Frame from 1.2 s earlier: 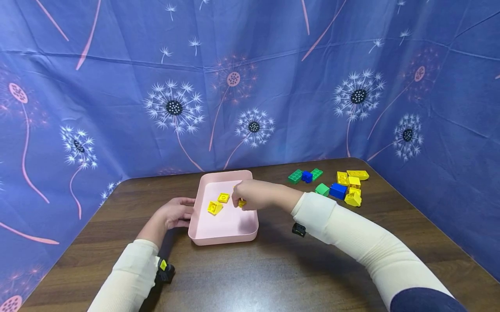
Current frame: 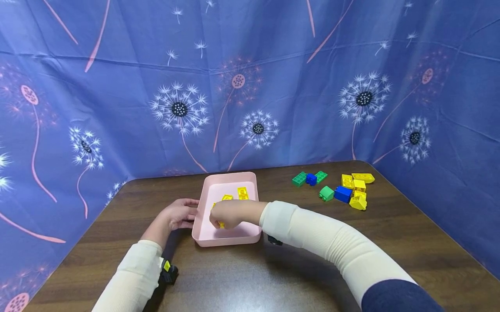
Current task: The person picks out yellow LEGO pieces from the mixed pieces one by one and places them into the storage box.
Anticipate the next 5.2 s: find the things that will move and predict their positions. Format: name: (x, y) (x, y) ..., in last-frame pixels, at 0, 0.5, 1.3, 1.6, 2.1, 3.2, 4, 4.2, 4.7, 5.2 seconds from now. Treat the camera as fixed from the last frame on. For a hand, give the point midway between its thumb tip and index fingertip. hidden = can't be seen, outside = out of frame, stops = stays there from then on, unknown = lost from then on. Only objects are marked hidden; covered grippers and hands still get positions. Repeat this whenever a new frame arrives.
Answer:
right hand: (225, 229) (229, 226) (249, 211) (267, 200) (287, 201) (330, 187) (361, 191) (362, 196) (362, 200) (364, 204)

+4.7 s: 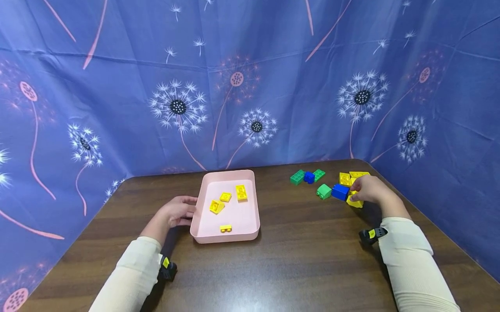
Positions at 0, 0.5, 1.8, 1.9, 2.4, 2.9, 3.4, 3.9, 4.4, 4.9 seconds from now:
yellow sloped brick: (354, 201) (353, 201) (340, 188) (337, 187) (322, 189) (303, 189) (287, 188) (272, 189) (256, 191) (246, 194)
right hand: (359, 198) (361, 202) (347, 187) (344, 187) (329, 189) (309, 189) (293, 188) (277, 190) (260, 191) (249, 191)

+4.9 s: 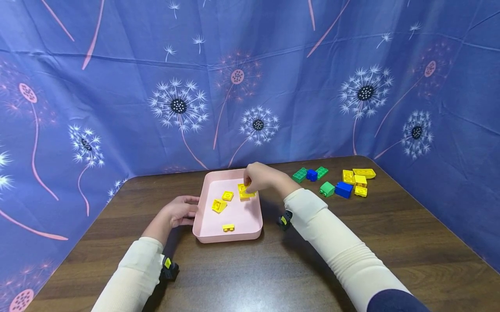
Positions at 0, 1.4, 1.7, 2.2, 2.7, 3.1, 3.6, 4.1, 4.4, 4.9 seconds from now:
yellow sloped brick: (248, 193) (236, 205) stops
right hand: (251, 190) (236, 203) (236, 204) (235, 201) (238, 197) (243, 198) (253, 200) (269, 197) (281, 192) (298, 191)

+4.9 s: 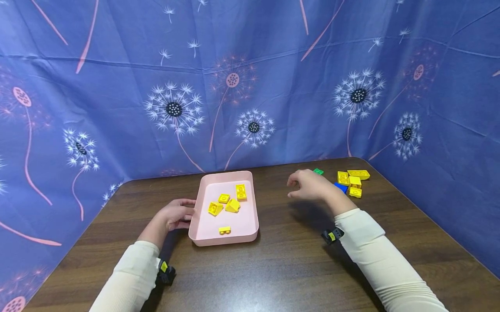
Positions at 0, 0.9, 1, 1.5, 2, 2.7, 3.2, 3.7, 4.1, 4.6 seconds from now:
flat square yellow brick: (355, 192) (355, 192) (355, 192) (355, 192) (352, 190) (354, 188) (356, 188) (356, 189) (357, 186) (343, 184)
right hand: (294, 193) (328, 187) (333, 186) (352, 189) (361, 192) (359, 192) (363, 192) (363, 193) (361, 191) (347, 189)

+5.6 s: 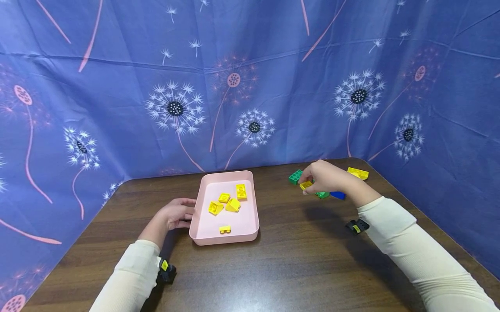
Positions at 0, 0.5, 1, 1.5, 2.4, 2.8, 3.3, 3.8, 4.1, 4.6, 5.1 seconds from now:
flat square yellow brick: (306, 185) (292, 185) (274, 190) (254, 194) (227, 205) (218, 211) (219, 216) (219, 216) (222, 215) stops
right hand: (307, 190) (293, 192) (276, 197) (254, 201) (229, 211) (222, 216) (223, 219) (224, 219) (226, 217) (235, 209) (257, 199)

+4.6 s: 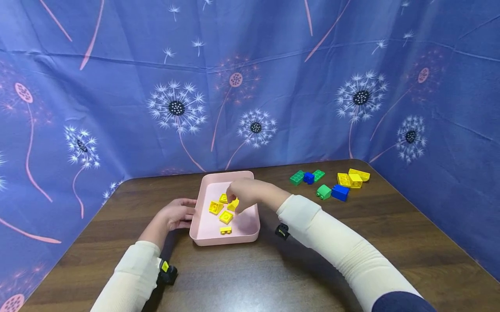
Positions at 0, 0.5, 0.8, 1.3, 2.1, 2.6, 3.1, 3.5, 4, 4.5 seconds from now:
right hand: (237, 210) (258, 200) (277, 198) (303, 191) (345, 184) (362, 177) (363, 173) (360, 175) (362, 179) (367, 180)

